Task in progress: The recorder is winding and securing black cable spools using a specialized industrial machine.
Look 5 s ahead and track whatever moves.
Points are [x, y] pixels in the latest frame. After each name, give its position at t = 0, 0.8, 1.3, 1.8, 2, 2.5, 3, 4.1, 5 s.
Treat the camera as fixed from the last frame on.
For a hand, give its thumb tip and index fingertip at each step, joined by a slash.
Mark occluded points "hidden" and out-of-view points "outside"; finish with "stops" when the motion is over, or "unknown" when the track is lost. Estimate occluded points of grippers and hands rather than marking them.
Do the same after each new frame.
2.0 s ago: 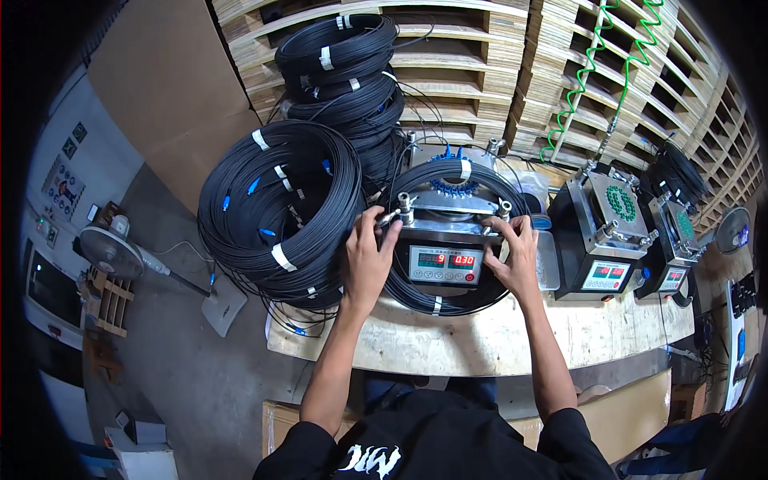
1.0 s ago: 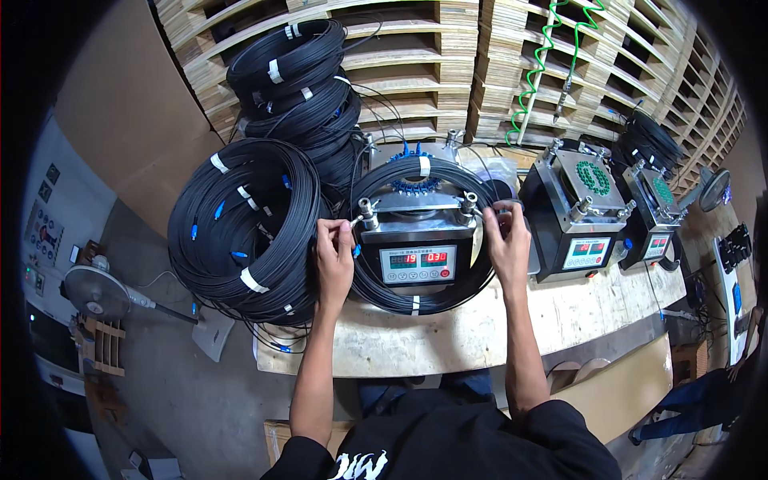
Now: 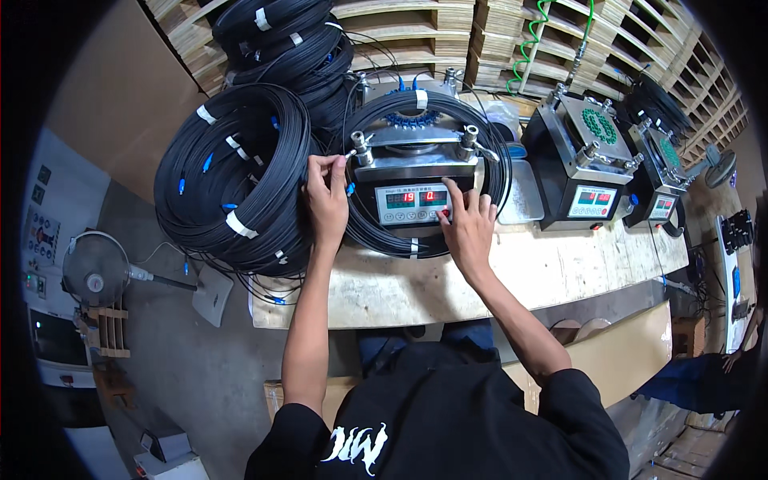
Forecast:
left hand: [343, 159]/[340, 165] [347, 173]/[340, 166] [350, 238]/[331, 222] [352, 231]/[347, 230] [363, 233]/[357, 232] [361, 218]/[349, 216] [347, 179]/[337, 165] [344, 167]/[336, 165] [351, 75]/[347, 83]
right hand: [444, 215]/[447, 178] [449, 225]/[453, 190] [507, 208]/[506, 193] [495, 208]/[504, 201] [485, 218]/[491, 216] [492, 198]/[506, 183] [521, 171]/[518, 162] [493, 145]/[501, 141] [450, 70]/[454, 83]

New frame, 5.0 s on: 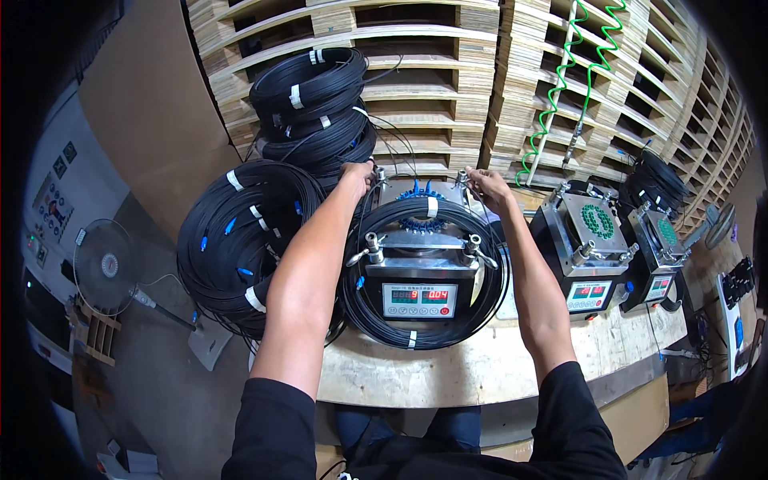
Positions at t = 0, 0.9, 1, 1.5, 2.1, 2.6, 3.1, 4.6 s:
left hand: [373, 161]/[369, 169] [374, 173]/[370, 177] [374, 174]/[368, 176] [378, 176]/[371, 183] [385, 177]/[379, 186] [383, 182]/[377, 184] [390, 174]/[378, 178] [391, 176]/[377, 184]
right hand: [464, 167]/[466, 180] [474, 180]/[472, 176] [477, 180]/[473, 175] [477, 182]/[473, 179] [471, 179]/[473, 176] stops

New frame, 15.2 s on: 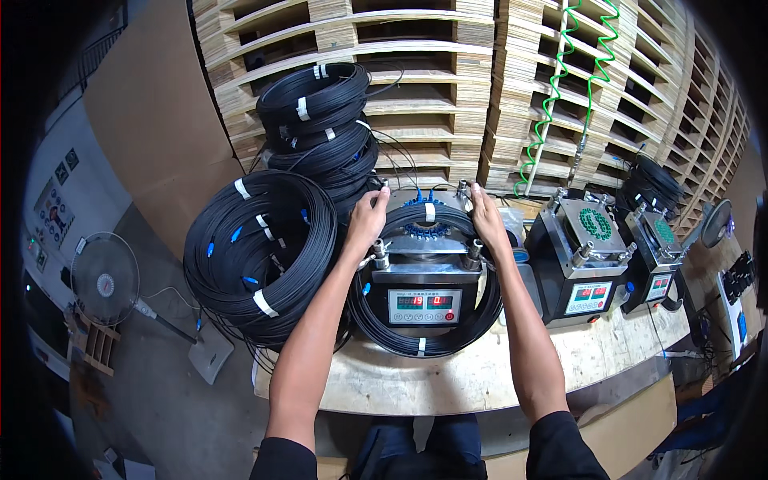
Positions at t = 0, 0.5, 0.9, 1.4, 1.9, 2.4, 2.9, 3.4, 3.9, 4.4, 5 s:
left hand: [386, 186]/[379, 195] [387, 186]/[381, 195] [385, 187]/[381, 194] [386, 169]/[388, 187] [382, 170]/[375, 182] [381, 171]/[366, 178] [383, 169]/[369, 181] [386, 171]/[374, 183] stops

